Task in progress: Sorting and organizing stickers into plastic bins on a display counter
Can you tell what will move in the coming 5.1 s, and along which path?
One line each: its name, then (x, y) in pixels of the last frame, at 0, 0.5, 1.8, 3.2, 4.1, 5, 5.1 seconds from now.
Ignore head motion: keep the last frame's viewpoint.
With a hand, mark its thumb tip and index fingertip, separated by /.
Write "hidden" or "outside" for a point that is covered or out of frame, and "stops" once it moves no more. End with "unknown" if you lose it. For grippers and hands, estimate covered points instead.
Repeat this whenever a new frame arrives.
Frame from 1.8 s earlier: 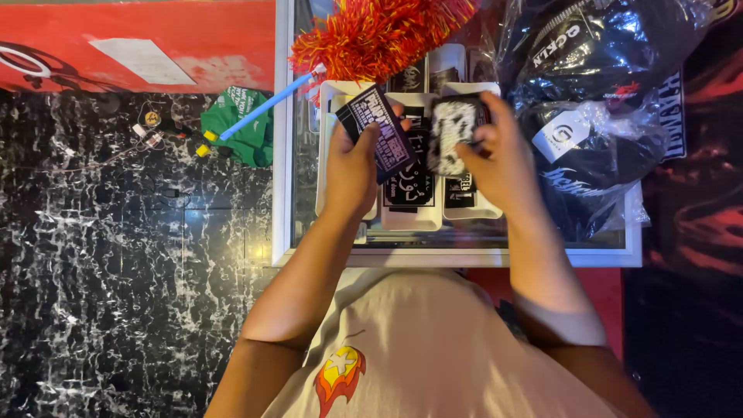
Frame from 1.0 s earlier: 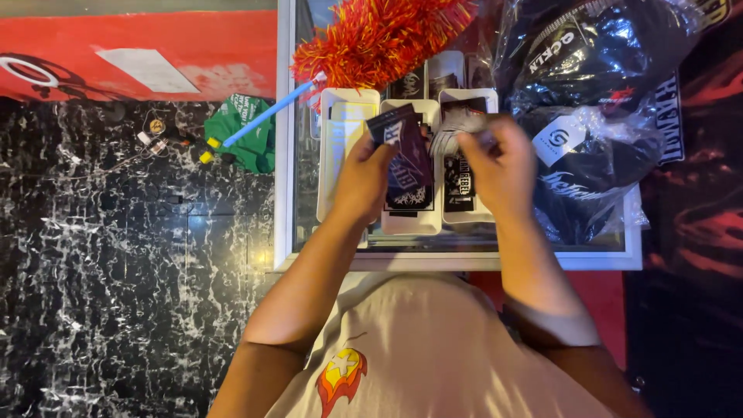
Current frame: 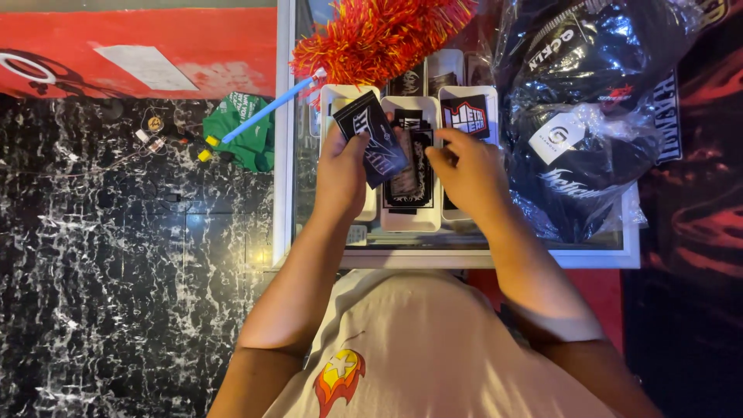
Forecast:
stack of black printed stickers: (371, 138) (391, 148) (388, 142) (411, 127) (397, 137) (454, 165) (454, 165)
black sticker with curved lettering: (371, 138) (468, 129) hidden (423, 171) (423, 171) hidden hidden
black sticker with ornate white pattern: hidden (393, 147) (420, 140) (486, 140) (498, 132) hidden hidden
left hand: (372, 131)/(372, 113) (383, 147)/(386, 138) (405, 148)/(403, 138) (389, 135)/(388, 129) (377, 138)/(382, 141) (408, 163)/(402, 134) (426, 175)/(429, 149)
right hand: (427, 153)/(434, 137) (475, 125)/(476, 128) (429, 152)/(439, 137) (512, 142)/(501, 161) (508, 146)/(477, 136) (490, 160)/(491, 141) (479, 180)/(476, 148)

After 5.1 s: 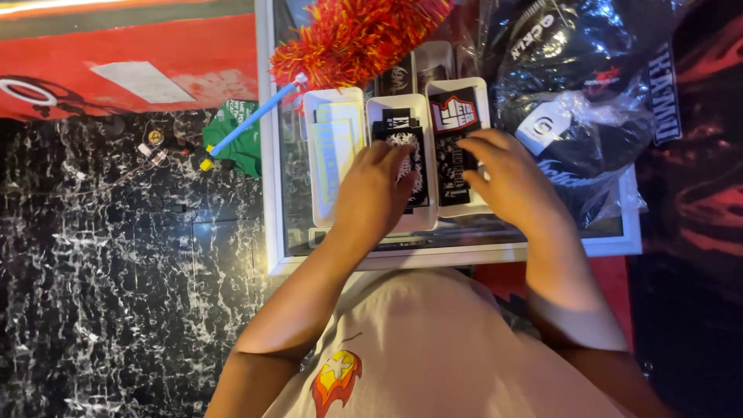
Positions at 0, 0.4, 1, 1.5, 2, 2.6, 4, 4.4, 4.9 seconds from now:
red, white and black logo sticker: (454, 110) (451, 110) (447, 110) (438, 139) (451, 137) (496, 137) (451, 128) (455, 127) (447, 127)
black and white star sticker: hidden hidden hidden (397, 140) (397, 135) (401, 138) (393, 129) (395, 128) (383, 124)
left hand: (411, 175)/(412, 148) (431, 176)/(436, 148) (418, 135)/(429, 122) (395, 141)/(402, 124) (390, 144)/(387, 127) (392, 146)/(391, 135) (389, 140)/(386, 126) (388, 138)/(386, 124) (376, 133)/(374, 121)
right hand: (467, 176)/(461, 144) (458, 142)/(440, 111) (454, 131)/(441, 111) (445, 140)/(458, 107) (472, 136)/(482, 107) (496, 135)/(472, 124) (473, 130)/(479, 116) stops

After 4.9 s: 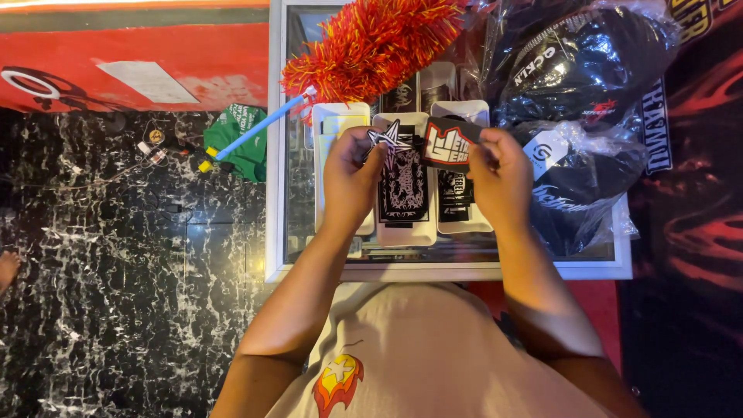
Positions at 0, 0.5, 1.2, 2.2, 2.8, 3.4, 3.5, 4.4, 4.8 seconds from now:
red, white and black logo sticker: (450, 144) (402, 165) hidden hidden (394, 163) stops
black and white star sticker: (389, 138) (390, 137) (420, 162) (414, 155) (422, 150) (351, 126) (355, 128) (341, 131) (341, 131)
stack of black skull stickers: hidden hidden hidden hidden hidden hidden hidden (448, 161) (466, 160)
left hand: (382, 147)/(380, 135) (384, 145)/(379, 130) (404, 163)/(412, 162) (394, 157)/(391, 131) (361, 148)/(360, 130) (330, 140)/(330, 121) (343, 139)/(347, 128) (425, 165)/(427, 154) (425, 161)/(430, 151)
right hand: (473, 150)/(478, 137) (424, 163)/(425, 153) (433, 162)/(425, 166) (414, 178)/(409, 167) (436, 159)/(429, 148) (401, 149)/(397, 136) (437, 144)/(436, 133) (464, 162)/(456, 145) (476, 147)/(457, 130)

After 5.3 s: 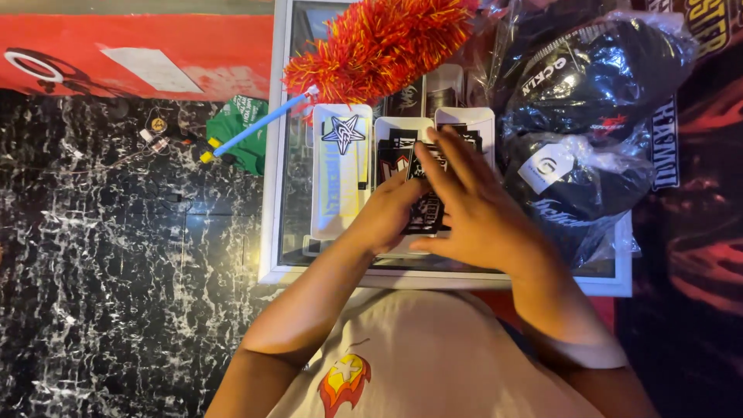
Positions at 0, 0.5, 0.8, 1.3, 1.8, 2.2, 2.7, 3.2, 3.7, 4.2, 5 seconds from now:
stack of black skull stickers: (427, 180) (404, 156) (391, 156) (360, 143) (375, 151) (348, 143) (369, 150) (357, 150) (373, 159) (366, 159) (364, 159)
black skull sticker: hidden hidden (443, 156) (425, 167) hidden hidden hidden hidden hidden hidden hidden
black skull sticker: hidden hidden hidden hidden (380, 151) (410, 163) hidden hidden hidden hidden hidden
black skull sticker: hidden hidden hidden hidden hidden hidden (394, 154) (403, 171) hidden hidden hidden
black skull sticker: hidden hidden hidden hidden hidden hidden hidden hidden (422, 154) (449, 163) hidden
left hand: (433, 180)/(444, 182) (425, 157)/(420, 159) (381, 160)/(389, 159) (359, 142)/(361, 142) (376, 150)/(373, 150) (351, 140)/(364, 137) (388, 156)/(381, 151) (360, 155)/(354, 147) (360, 165)/(364, 164) (363, 159)/(363, 157) (371, 158)/(362, 149)
right hand: (413, 245)/(418, 148) (425, 177)/(439, 139) (441, 161)/(447, 145) (428, 185)/(426, 136) (417, 163)/(422, 119) (425, 174)/(425, 134) (421, 162)/(429, 119) (419, 170)/(419, 141) (428, 163)/(440, 118) (457, 155)/(451, 124) (434, 156)/(444, 132)

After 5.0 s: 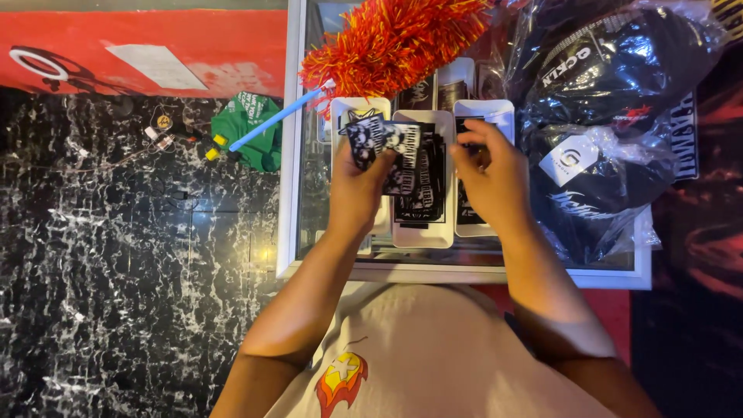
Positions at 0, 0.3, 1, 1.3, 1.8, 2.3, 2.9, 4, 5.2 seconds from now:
stack of black skull stickers: (385, 153) (391, 152) (393, 169) (397, 154) (429, 177) (432, 189) stops
black skull sticker: (398, 153) (443, 153) (486, 170) (443, 170) hidden hidden hidden hidden hidden
round black sticker with yellow mark: hidden hidden hidden hidden (482, 159) (476, 157) (493, 155) (431, 170) (448, 159)
left hand: (393, 152)/(383, 144) (380, 152)/(386, 139) (388, 151)/(414, 133) (383, 151)/(376, 131) (423, 170)/(423, 153) (431, 172)/(429, 153) (448, 174)/(452, 161) (423, 182)/(418, 164) (399, 160)/(403, 145)
right hand: (456, 150)/(466, 126) (449, 160)/(450, 161) (494, 170)/(466, 150) (452, 174)/(462, 155) (483, 176)/(490, 165) (480, 179)/(485, 150) (493, 159)/(505, 149) (445, 186)/(448, 172) (458, 170)/(457, 154)

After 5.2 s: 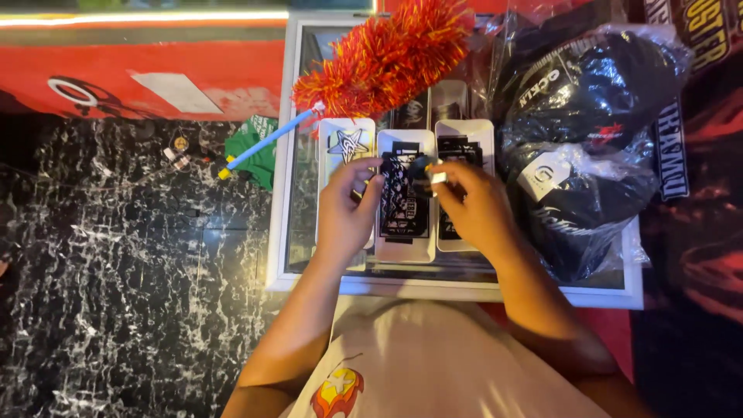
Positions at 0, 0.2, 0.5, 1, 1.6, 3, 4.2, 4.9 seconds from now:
round black sticker with yellow mark: (426, 175) (407, 167) (404, 156) (404, 156) (404, 156) hidden hidden hidden
bunch of black Prapatan Rebel stickers: hidden hidden (451, 186) (451, 186) (465, 174) (385, 173) (381, 178) (364, 174)
black skull sticker: hidden hidden hidden hidden hidden (417, 172) (469, 171) (413, 183)
left hand: (375, 177)/(378, 162) (373, 175)/(375, 163) (367, 179)/(372, 168) (391, 196)/(396, 186) (410, 191)/(412, 171) (400, 180)/(400, 179) (394, 175)/(389, 160) (378, 174)/(368, 166)
right hand: (435, 186)/(433, 170) (424, 180)/(420, 166) (454, 163)/(452, 152) (456, 190)/(454, 149) (476, 169)/(469, 143) (420, 188)/(439, 149) (462, 162)/(449, 165) (429, 176)/(428, 158)

